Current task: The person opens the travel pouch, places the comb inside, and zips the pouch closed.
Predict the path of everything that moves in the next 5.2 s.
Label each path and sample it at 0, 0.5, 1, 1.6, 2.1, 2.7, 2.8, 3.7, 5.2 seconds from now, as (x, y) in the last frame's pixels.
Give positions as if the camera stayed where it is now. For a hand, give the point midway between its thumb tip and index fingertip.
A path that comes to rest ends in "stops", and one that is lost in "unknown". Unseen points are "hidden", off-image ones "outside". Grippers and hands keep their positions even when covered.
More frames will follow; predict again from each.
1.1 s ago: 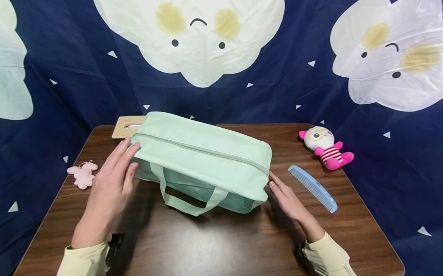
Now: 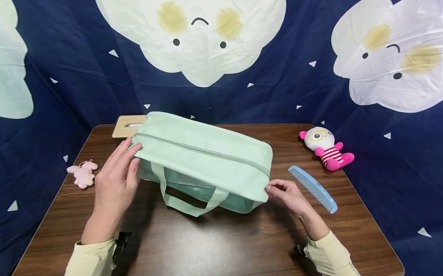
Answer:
right hand: (260, 189) (269, 187) (272, 185) (271, 182) (274, 179) (273, 179) (273, 182) (271, 174) (252, 159)

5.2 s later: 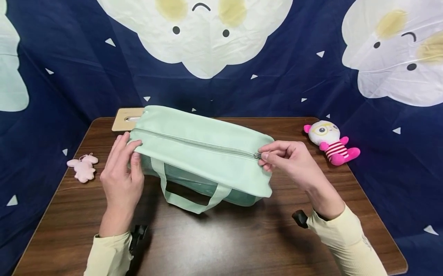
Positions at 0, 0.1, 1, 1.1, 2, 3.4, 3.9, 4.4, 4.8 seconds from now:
right hand: (255, 156) (255, 156) (254, 150) (254, 151) (226, 144) (200, 138) (189, 136) (179, 133) (170, 129)

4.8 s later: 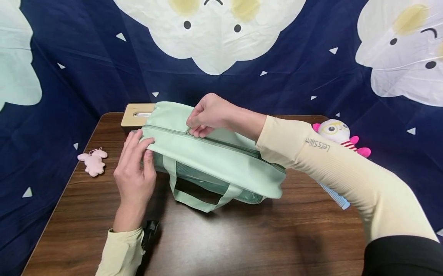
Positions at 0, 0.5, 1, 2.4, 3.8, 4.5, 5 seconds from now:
light blue comb: (336, 196) (336, 196) (336, 196) (336, 196) (336, 196) (336, 196) (321, 178)
right hand: (181, 126) (175, 124) (165, 122) (147, 120) (298, 130) (316, 169) (320, 185)

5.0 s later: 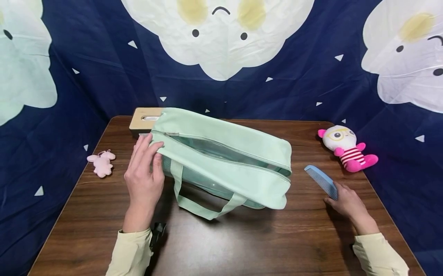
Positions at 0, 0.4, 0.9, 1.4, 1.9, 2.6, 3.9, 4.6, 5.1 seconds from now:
light blue comb: (326, 183) (328, 184) (330, 183) (329, 178) (327, 166) hidden (284, 150) (253, 141) (234, 139)
right hand: (326, 191) (331, 193) (333, 195) (330, 190) (328, 179) (321, 170) (291, 161) (269, 151) (254, 147)

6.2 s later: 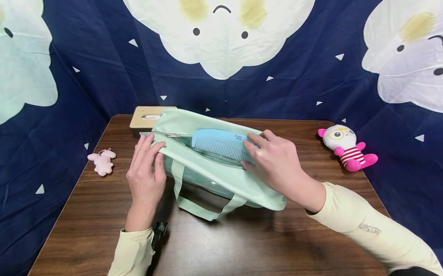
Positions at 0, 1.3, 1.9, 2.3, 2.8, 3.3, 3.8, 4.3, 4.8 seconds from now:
right hand: (239, 151) (232, 150) (201, 139) (182, 136) (173, 137) (171, 138) (176, 138) (185, 136) (189, 138)

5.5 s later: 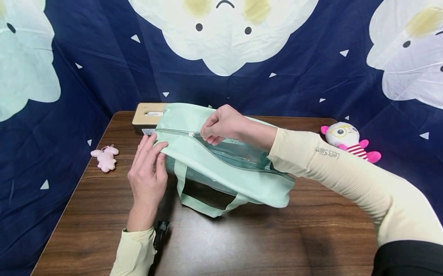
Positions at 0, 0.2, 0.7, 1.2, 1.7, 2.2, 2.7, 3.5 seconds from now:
right hand: (196, 136) (197, 136) (203, 138) (211, 140) (218, 142) (221, 143) (226, 145) (235, 147)

